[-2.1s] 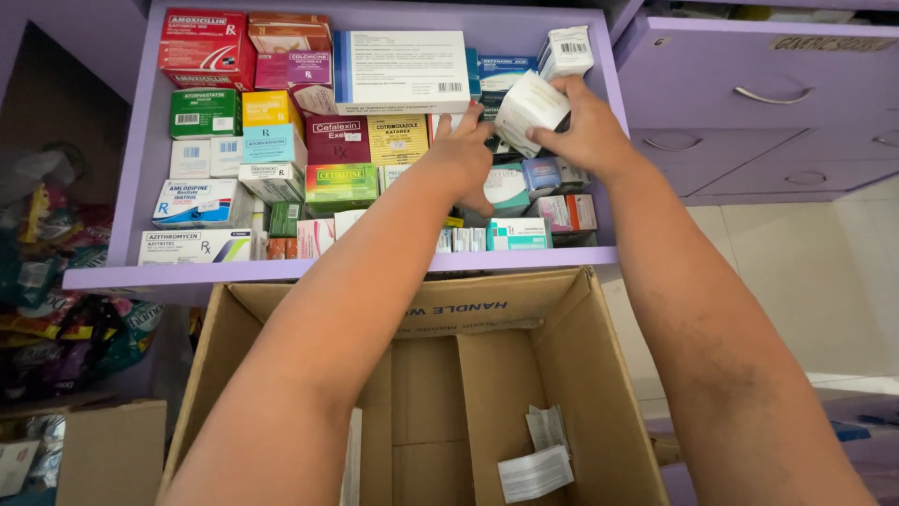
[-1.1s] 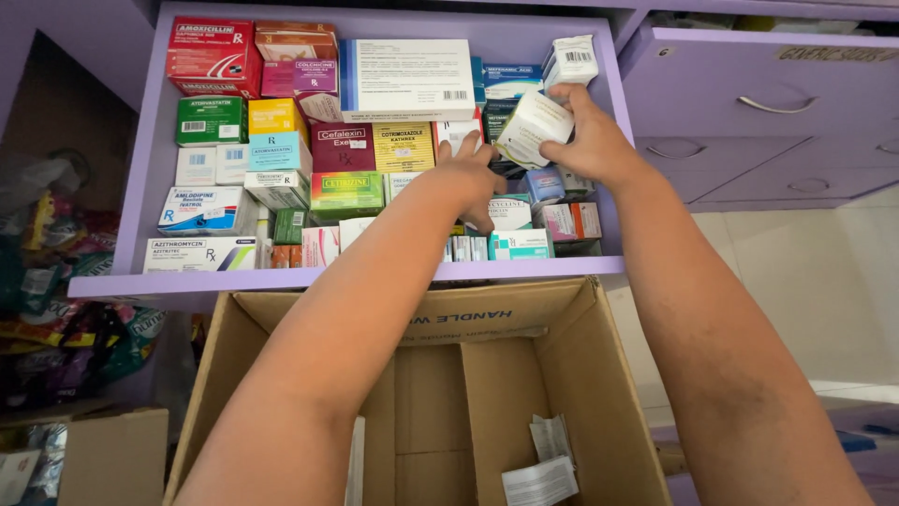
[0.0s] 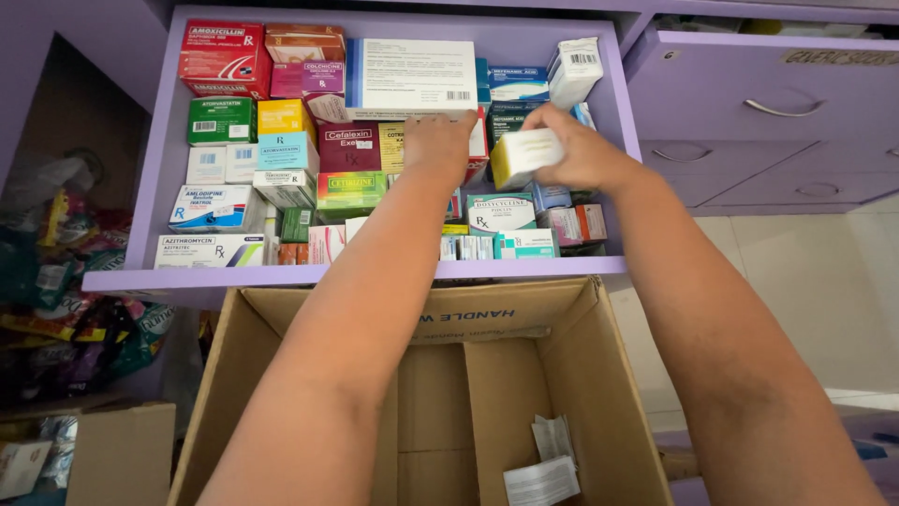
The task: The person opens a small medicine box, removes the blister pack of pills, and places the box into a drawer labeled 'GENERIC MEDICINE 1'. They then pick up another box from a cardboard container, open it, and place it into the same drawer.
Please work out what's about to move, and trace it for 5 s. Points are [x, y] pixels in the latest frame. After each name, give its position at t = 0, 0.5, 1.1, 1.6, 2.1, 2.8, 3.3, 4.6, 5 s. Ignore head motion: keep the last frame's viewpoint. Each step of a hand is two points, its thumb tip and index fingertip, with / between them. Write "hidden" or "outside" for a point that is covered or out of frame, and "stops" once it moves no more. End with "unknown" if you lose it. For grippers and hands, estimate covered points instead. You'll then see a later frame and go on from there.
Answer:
white and yellow Loperamide box: [527, 156] [519, 160] [514, 158] [509, 163] [510, 167] [511, 162] [509, 163] [504, 157] [502, 157]
left hand: [454, 151]/[465, 122] [465, 167]/[486, 146] [453, 163]/[475, 132] [454, 176]/[470, 143] [451, 164]/[464, 127] [468, 153]/[487, 139] [466, 155]/[481, 141] [467, 199]/[484, 129] [468, 203]/[485, 123]
right hand: [539, 179]/[526, 134] [533, 185]/[509, 140] [535, 177]/[520, 129] [527, 193]/[508, 140] [527, 197]/[504, 147] [525, 192]/[507, 139] [523, 193]/[506, 139] [515, 184]/[506, 129] [516, 185]/[504, 132]

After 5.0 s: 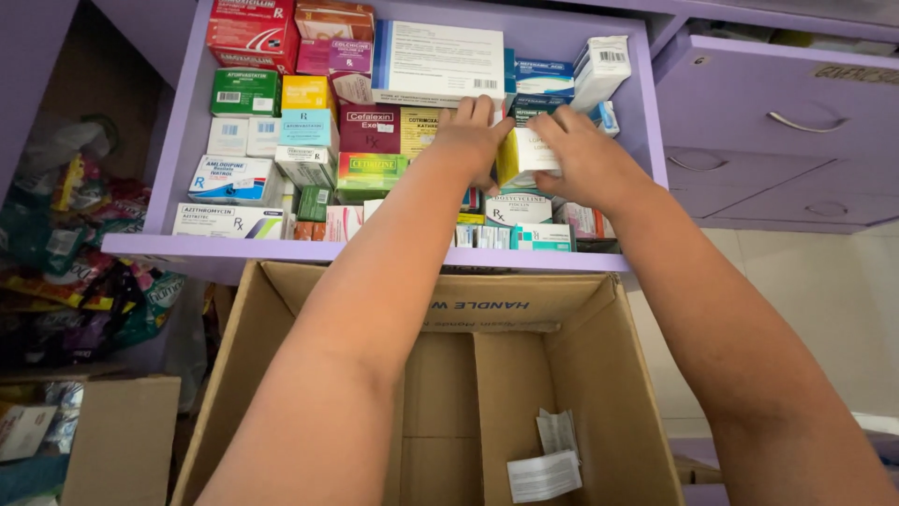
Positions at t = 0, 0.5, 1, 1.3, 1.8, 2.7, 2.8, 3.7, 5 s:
white and yellow Loperamide box: [528, 156] [531, 159] [542, 141] [551, 135] [536, 147] [535, 153] [537, 151] [536, 150] [534, 143]
left hand: [488, 199]/[511, 120] [491, 196]/[511, 131] [483, 172]/[508, 124] [513, 180]/[510, 140] [502, 163]/[527, 107] [519, 201]/[531, 116] [526, 200]/[532, 118] [520, 190]/[526, 129] [495, 184]/[500, 113]
right hand: [540, 185]/[533, 130] [535, 187]/[535, 136] [551, 171]/[557, 115] [548, 143]/[581, 69] [535, 149]/[550, 107] [537, 196]/[543, 130] [538, 194]/[549, 131] [526, 168]/[546, 132] [537, 169]/[535, 123]

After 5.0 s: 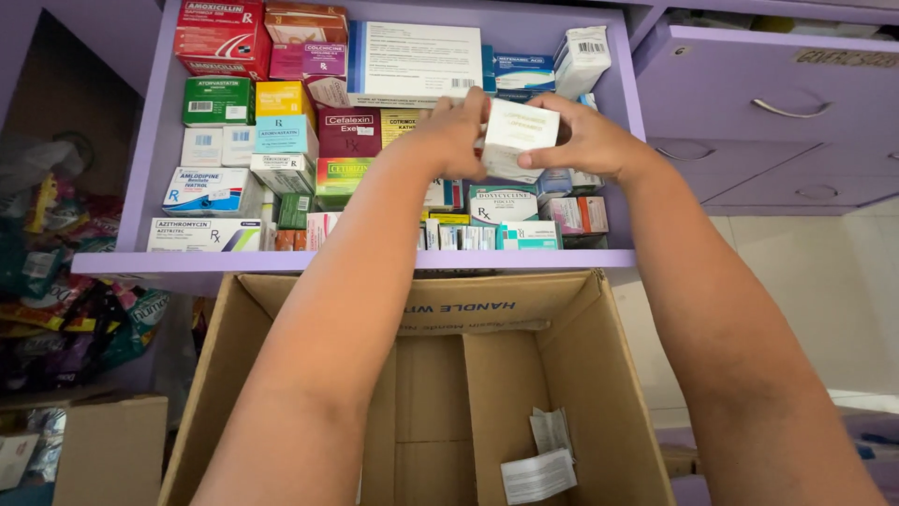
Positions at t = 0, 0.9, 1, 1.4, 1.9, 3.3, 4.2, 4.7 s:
white and yellow Loperamide box: [518, 139] [513, 152] [517, 153] [534, 152] [594, 112] [614, 84] [589, 56] [634, 54]
slim blue and white medicine box: [589, 103] [589, 103] [589, 103] [589, 103] hidden hidden hidden [662, 29]
left hand: [481, 182]/[483, 111] [472, 189]/[474, 133] [468, 188]/[475, 133] [479, 178]/[483, 128] [514, 159]/[517, 104] [564, 149]/[565, 62] [543, 141]/[539, 57] [568, 126]/[562, 67]
right hand: [521, 165]/[518, 119] [523, 176]/[513, 128] [523, 176]/[512, 129] [525, 169]/[523, 127] [556, 126]/[589, 72] [611, 133]/[610, 85] [592, 119]/[598, 82] [663, 33]/[692, 12]

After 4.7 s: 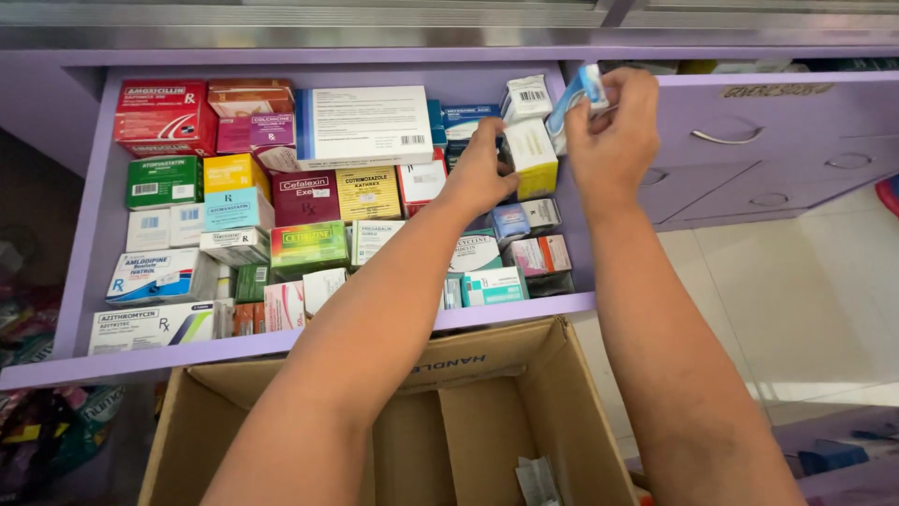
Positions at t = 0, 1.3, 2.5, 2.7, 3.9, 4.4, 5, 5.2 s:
slim blue and white medicine box: [577, 101] [536, 136] [523, 161] [533, 173] hidden hidden [509, 230] [509, 230]
light blue medicine box with red lettering: [510, 222] [510, 222] [510, 222] [510, 222] [514, 211] [532, 181] [407, 438] [398, 487]
white medicine box with green stripe: [541, 214] [541, 214] [541, 214] [541, 214] hidden [556, 179] [478, 441] [474, 484]
left hand: [517, 179]/[505, 126] [486, 173]/[485, 135] [501, 179]/[500, 163] [505, 186]/[514, 169] [504, 242]/[504, 193] [522, 206]/[520, 146] [420, 468]/[395, 389] outside/[390, 436]
right hand: [585, 99]/[605, 81] [548, 139]/[554, 113] [538, 151]/[532, 126] [544, 167]/[538, 150] [543, 222]/[527, 199] [558, 207]/[545, 158] [470, 455]/[464, 389] [470, 494]/[462, 426]

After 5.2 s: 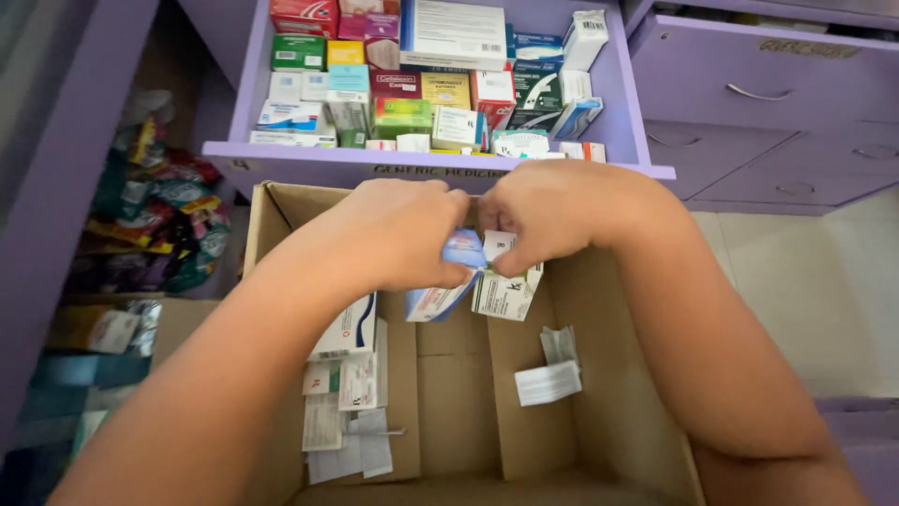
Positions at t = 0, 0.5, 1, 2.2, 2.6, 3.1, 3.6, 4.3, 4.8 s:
light blue medicine box with red lettering: [447, 274] [434, 323] [411, 334] [379, 345] [384, 344] [421, 337] [447, 218] [452, 165] [456, 166]
white medicine box with green stripe: [507, 281] [476, 333] [452, 335] [414, 353] [417, 342] [429, 336] [443, 329] stops
left hand: [460, 279]/[448, 227] [442, 326]/[435, 282] [417, 336]/[413, 300] [373, 327]/[377, 297] [380, 343]/[382, 321] [416, 286]/[392, 292] [461, 156]/[440, 147] [474, 232]/[433, 101] [467, 203]/[434, 112]
right hand: [508, 269]/[504, 232] [487, 309]/[464, 272] [462, 331]/[447, 300] [403, 334]/[422, 313] [397, 373]/[401, 326] [433, 338]/[426, 292] [444, 245]/[463, 184] [437, 209]/[463, 126] [447, 185]/[451, 128]

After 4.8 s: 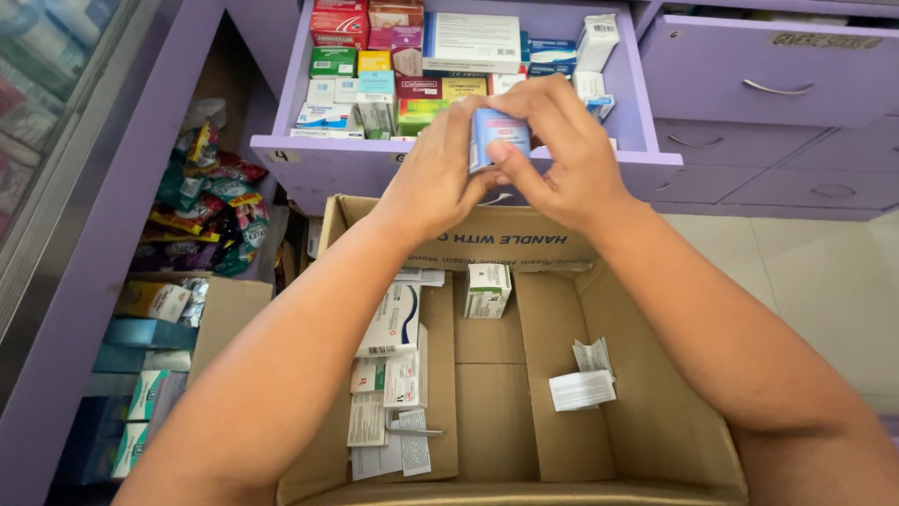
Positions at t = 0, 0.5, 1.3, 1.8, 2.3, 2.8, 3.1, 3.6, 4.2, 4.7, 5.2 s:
light blue medicine box with red lettering: [499, 141] [492, 132] [519, 138] [517, 143] [507, 146] [492, 126] [491, 124] [485, 117] [535, 158] [580, 288] [573, 345]
left hand: [508, 175]/[481, 97] [491, 164]/[472, 106] [519, 192]/[522, 125] [515, 196]/[531, 147] [517, 194]/[492, 126] [494, 169]/[481, 99] [499, 165]/[478, 89] [488, 151]/[468, 70] [557, 160]/[520, 114] [618, 276]/[587, 235] [578, 283]/[568, 315]
right hand: [493, 149]/[496, 99] [481, 159]/[485, 99] [530, 97]/[546, 82] [539, 95]/[561, 77] [531, 103]/[554, 87] [497, 154]/[490, 131] [520, 128]/[518, 110] [517, 129]/[511, 112] [570, 162]/[575, 148] [608, 301]/[608, 262] [601, 378]/[590, 287]

